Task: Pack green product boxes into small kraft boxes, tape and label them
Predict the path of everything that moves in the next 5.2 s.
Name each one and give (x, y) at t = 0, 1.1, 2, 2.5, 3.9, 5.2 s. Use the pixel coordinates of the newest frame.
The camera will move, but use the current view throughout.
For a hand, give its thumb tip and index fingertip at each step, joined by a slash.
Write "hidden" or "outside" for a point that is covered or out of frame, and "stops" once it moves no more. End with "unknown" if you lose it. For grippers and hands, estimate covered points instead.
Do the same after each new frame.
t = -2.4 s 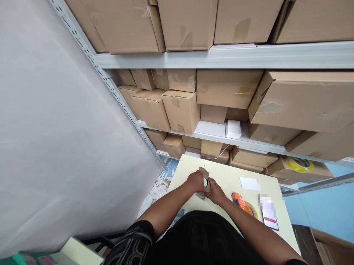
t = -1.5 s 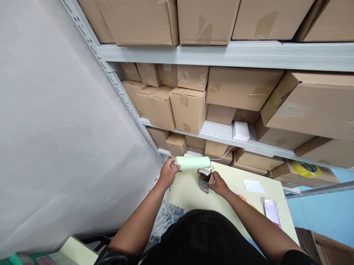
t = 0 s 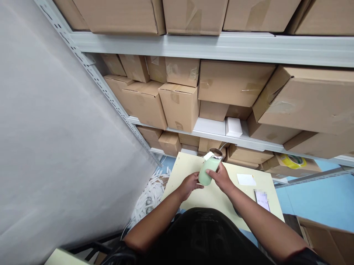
pale green bottle: (209, 169) (209, 174) (210, 170) (209, 168) (215, 165) (219, 175)
left hand: (199, 176)/(204, 175) (204, 177)/(208, 169) (207, 181)/(208, 169) (205, 179)/(204, 169) (207, 177)/(212, 168) (216, 190)/(219, 182)
right hand: (206, 169)/(208, 161) (214, 162)/(210, 156) (216, 163)/(212, 158) (213, 164)/(215, 155) (224, 158)/(213, 155) (224, 164)/(218, 162)

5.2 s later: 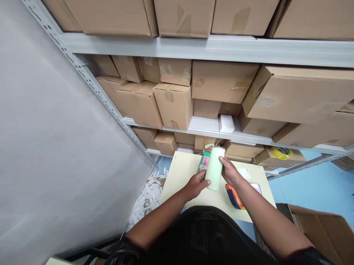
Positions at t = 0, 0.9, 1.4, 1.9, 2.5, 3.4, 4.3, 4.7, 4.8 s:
pale green bottle: (215, 168) (236, 177) (233, 170) (218, 161) (220, 171) (225, 170) (217, 175) (215, 177) (213, 178)
green product box with white top: (204, 162) (207, 159) (209, 157) (204, 170) (206, 172) hidden (207, 174) stops
left hand: (212, 181)/(215, 175) (213, 160)/(204, 151) (210, 164)/(205, 151) (205, 178)/(204, 164) (204, 179)/(205, 163) unknown
right hand: (218, 156)/(213, 156) (236, 172)/(237, 168) (234, 165)/(234, 161) (221, 157)/(220, 154) (219, 169)/(220, 164) (226, 167)/(226, 161) (215, 178)/(217, 165) (213, 181)/(211, 171) (213, 182)/(210, 173)

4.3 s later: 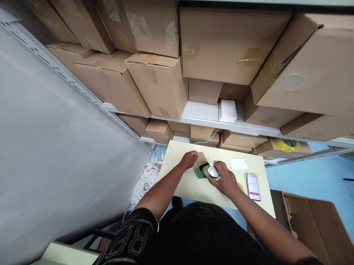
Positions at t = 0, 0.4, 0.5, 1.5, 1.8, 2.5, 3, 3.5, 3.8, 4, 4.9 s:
pale green bottle: (212, 172) (210, 173) (208, 174) (207, 170) (205, 173) hidden hidden hidden hidden hidden hidden
green product box with white top: (201, 169) (202, 169) (202, 170) (202, 168) (202, 169) (204, 173) (205, 173) (205, 174) (204, 175) (204, 174) (178, 146)
left hand: (198, 154)/(199, 158) (199, 154)/(200, 157) (199, 155)/(201, 157) (199, 163)/(201, 155) (202, 169)/(202, 161) (200, 178)/(203, 169) (202, 178)/(205, 171) (202, 181)/(205, 173) (199, 185)/(196, 168) (202, 186)/(197, 170) (176, 155)/(174, 145)
right hand: (209, 175)/(213, 161) (208, 177)/(206, 167) (208, 178)/(204, 169) (209, 176)/(207, 167) (206, 177)/(205, 169) (208, 178)/(207, 170) (210, 177)/(209, 173) (209, 180)/(208, 176) (213, 184)/(211, 172) (208, 185)/(205, 172) (181, 156)/(183, 147)

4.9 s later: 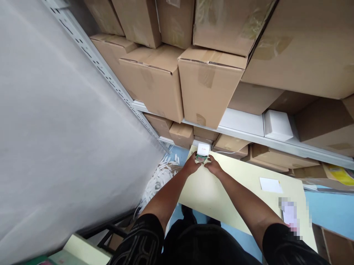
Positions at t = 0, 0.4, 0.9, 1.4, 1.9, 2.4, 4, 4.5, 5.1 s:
left hand: (201, 164)/(199, 152) (193, 184)/(191, 178) (198, 236)/(193, 228) outside outside unknown
right hand: (205, 166)/(207, 155) (214, 183)/(214, 176) (212, 212)/(208, 202) outside outside unknown

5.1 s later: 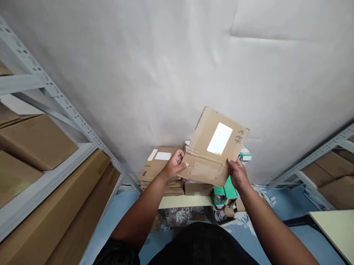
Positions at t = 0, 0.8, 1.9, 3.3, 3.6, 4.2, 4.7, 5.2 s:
small kraft box with white label: (213, 147) (327, 206) outside outside outside outside outside outside
left hand: (189, 163)/(184, 158) (337, 209)/(329, 211) outside outside outside outside outside outside

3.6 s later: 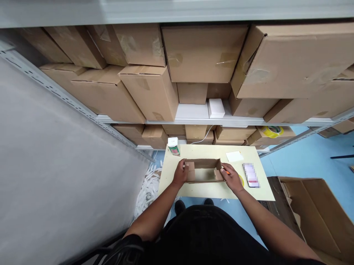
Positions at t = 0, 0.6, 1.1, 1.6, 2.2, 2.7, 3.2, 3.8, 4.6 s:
small kraft box with white label: (202, 171) (204, 171) (203, 170) (204, 170) (205, 170) (206, 169) (206, 170) (204, 177) (203, 179)
orange and blue tape dispenser: (235, 177) (235, 177) (235, 177) (235, 177) (235, 177) (229, 177) (231, 177) (211, 168) (207, 168)
left hand: (188, 164)/(187, 161) (186, 165)/(189, 162) (189, 165)/(189, 162) (191, 169)/(189, 163) (194, 171)/(196, 169) (197, 171)/(199, 169) (197, 171)/(199, 170) (194, 171)/(199, 169) (189, 168)/(191, 169)
right hand: (221, 170)/(219, 164) (226, 169)/(219, 166) (219, 175)/(222, 168) (219, 169)/(221, 167) (219, 167)/(220, 167) (228, 172)/(226, 172) (232, 180)/(233, 180) (210, 166)/(217, 171) (203, 169)/(214, 170)

